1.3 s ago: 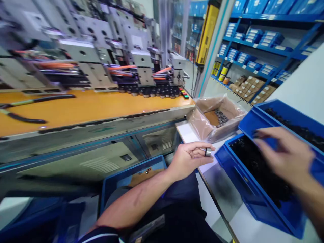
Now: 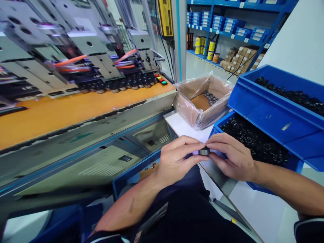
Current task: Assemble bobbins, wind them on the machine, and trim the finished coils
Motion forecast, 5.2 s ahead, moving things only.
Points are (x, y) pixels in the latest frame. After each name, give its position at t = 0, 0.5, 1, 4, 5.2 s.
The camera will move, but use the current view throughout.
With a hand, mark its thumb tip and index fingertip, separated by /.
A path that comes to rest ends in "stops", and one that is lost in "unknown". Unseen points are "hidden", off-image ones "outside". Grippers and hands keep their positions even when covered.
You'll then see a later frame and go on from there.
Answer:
left hand: (208, 160)/(208, 147) (205, 157)/(205, 141) (210, 160)/(207, 141) (220, 90)/(219, 86) (197, 163)/(195, 147)

